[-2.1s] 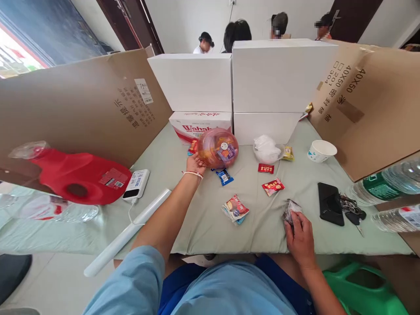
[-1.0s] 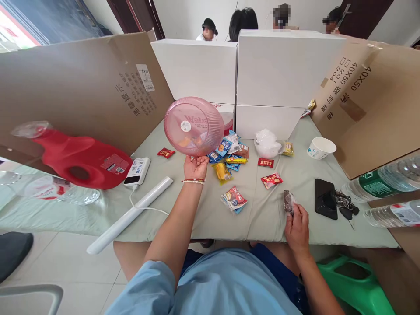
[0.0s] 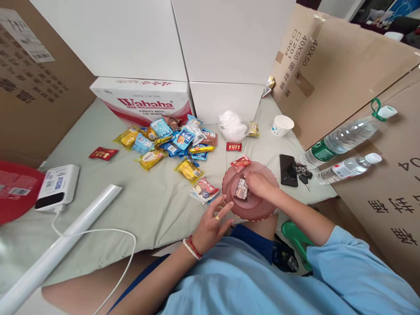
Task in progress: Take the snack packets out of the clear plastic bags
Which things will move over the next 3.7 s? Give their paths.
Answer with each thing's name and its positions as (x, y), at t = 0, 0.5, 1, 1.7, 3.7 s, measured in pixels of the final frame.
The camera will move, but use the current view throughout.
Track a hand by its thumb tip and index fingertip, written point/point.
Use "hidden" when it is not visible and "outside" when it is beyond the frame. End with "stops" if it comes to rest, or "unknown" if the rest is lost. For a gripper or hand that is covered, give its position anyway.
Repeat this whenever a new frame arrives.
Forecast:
pink plastic bowl: (250, 191) (250, 191) (250, 191) (250, 191) (266, 112)
dark brown snack packet: (270, 182) (241, 186) stops
small gold snack packet: (253, 129) (253, 129) (259, 134) (252, 184) (271, 109)
left hand: (228, 218)/(232, 205) (201, 216)/(205, 213) stops

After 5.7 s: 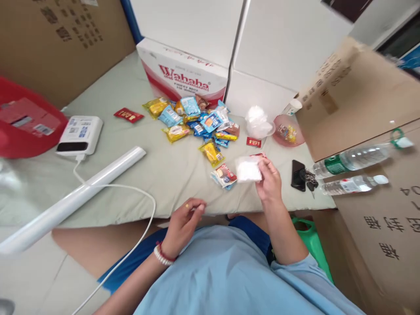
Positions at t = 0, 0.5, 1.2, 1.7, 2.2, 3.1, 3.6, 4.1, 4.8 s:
red, white and blue snack packets: (224, 177) (224, 177) (224, 177) (224, 177) (224, 177) (233, 178) hidden hidden (285, 134)
clear plastic bag: (249, 170) (224, 192) (229, 186) (223, 206) (217, 218) (222, 221) (211, 205) (210, 205) (224, 202)
left hand: (204, 206)/(208, 206) (223, 199)/(215, 202) (216, 201)/(209, 191) (208, 190)/(204, 194) (207, 196)/(202, 207) (212, 202)/(211, 207) (195, 198)/(196, 199) (192, 197)/(190, 198) (216, 195)/(211, 198)
right hand: (261, 160)/(260, 161) (234, 190)/(233, 185) (243, 195)/(241, 198) (247, 188)/(247, 193) (227, 198)/(224, 198) (232, 179)/(233, 174) unknown

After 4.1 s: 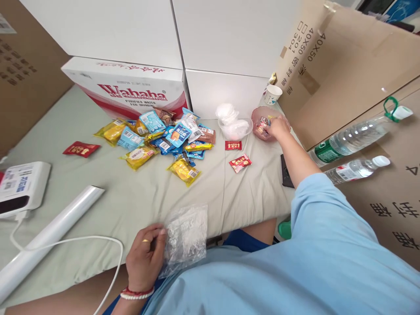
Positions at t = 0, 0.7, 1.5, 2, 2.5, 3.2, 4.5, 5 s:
clear plastic bag: (186, 237) (155, 282) (206, 225) (197, 237) (207, 225) (188, 236) (156, 262) (156, 262)
yellow snack packet: (184, 171) (184, 171) (184, 171) (184, 171) (184, 171) (184, 171) (184, 214) (187, 183)
left hand: (162, 232)/(163, 233) (178, 234)/(176, 237) (169, 207)/(168, 217) (178, 212)/(177, 220) (155, 207)/(154, 213) (150, 208)/(137, 206) (174, 217)/(179, 199) (174, 217)/(179, 201)

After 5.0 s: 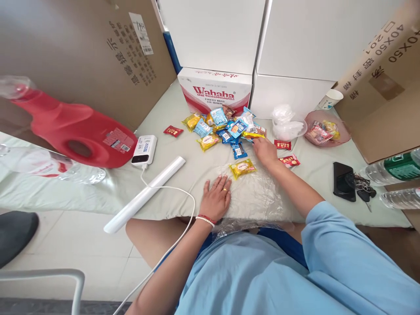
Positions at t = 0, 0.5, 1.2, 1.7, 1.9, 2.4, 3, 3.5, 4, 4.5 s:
yellow snack packet: (242, 168) (242, 168) (239, 167) (247, 191) (234, 190) stops
light blue snack packet: hidden (285, 153) (270, 186) (270, 186) (270, 186) (246, 182) (247, 191) (241, 190) (239, 193) (246, 195)
right hand: (254, 144)/(252, 142) (290, 147)/(288, 148) (249, 171)/(239, 164) (252, 189)/(249, 183) (253, 160)/(255, 157) (253, 181)/(248, 169) (252, 190)/(255, 170) (252, 190)/(239, 180) (245, 197)/(236, 183) (238, 208)/(237, 183)

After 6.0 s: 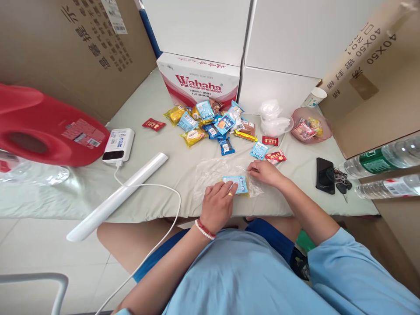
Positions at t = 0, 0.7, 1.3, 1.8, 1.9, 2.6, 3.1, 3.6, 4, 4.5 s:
clear plastic bag: (228, 179) (235, 185) (231, 191) (233, 191) (233, 191) (240, 186) (229, 184) (237, 188) (274, 175) hidden
yellow snack packet: hidden hidden (224, 190) (224, 190) (223, 190) (223, 185) (222, 185) (230, 189) (267, 178) hidden
light blue snack packet: (236, 185) (238, 184) (233, 188) (233, 187) (232, 187) (234, 184) (228, 181) (236, 184) (272, 171) hidden
left hand: (230, 195)/(238, 187) (234, 192)/(238, 186) (198, 183)/(201, 181) (209, 192)/(208, 191) (211, 191)/(208, 191) (235, 200)/(239, 185) (229, 202)/(237, 189) (234, 189)/(233, 183) (238, 207)/(246, 203) (216, 192)/(220, 187)
right hand: (251, 171)/(249, 172) (235, 166)/(234, 167) (231, 199)/(231, 199) (235, 197)/(231, 200) (234, 194)/(233, 203) (254, 185)/(254, 182) (234, 178)/(232, 182) (243, 183)/(238, 178) (278, 173)/(272, 170) unknown

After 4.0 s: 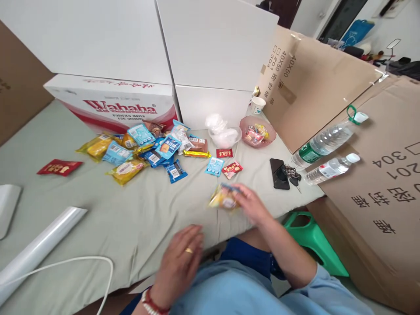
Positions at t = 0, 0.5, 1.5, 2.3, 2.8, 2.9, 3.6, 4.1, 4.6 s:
clear plastic bag: (224, 197) hidden hidden (251, 130) stops
yellow snack packet: (222, 199) hidden hidden (247, 129) stops
clear plastic bag: hidden hidden (235, 135) (206, 211) (218, 203) (210, 208) (207, 210) (208, 215) (207, 204)
folded clear plastic bag: hidden hidden hidden (198, 210) (177, 196) (180, 194) (198, 187) stops
left hand: (196, 245)/(205, 237) (169, 235)/(174, 226) (168, 235)/(171, 227) (200, 221)/(194, 224) (177, 206)/(169, 203) (184, 205)/(183, 205) (202, 217)/(200, 223) (207, 216)/(209, 221) (206, 219)/(208, 226)

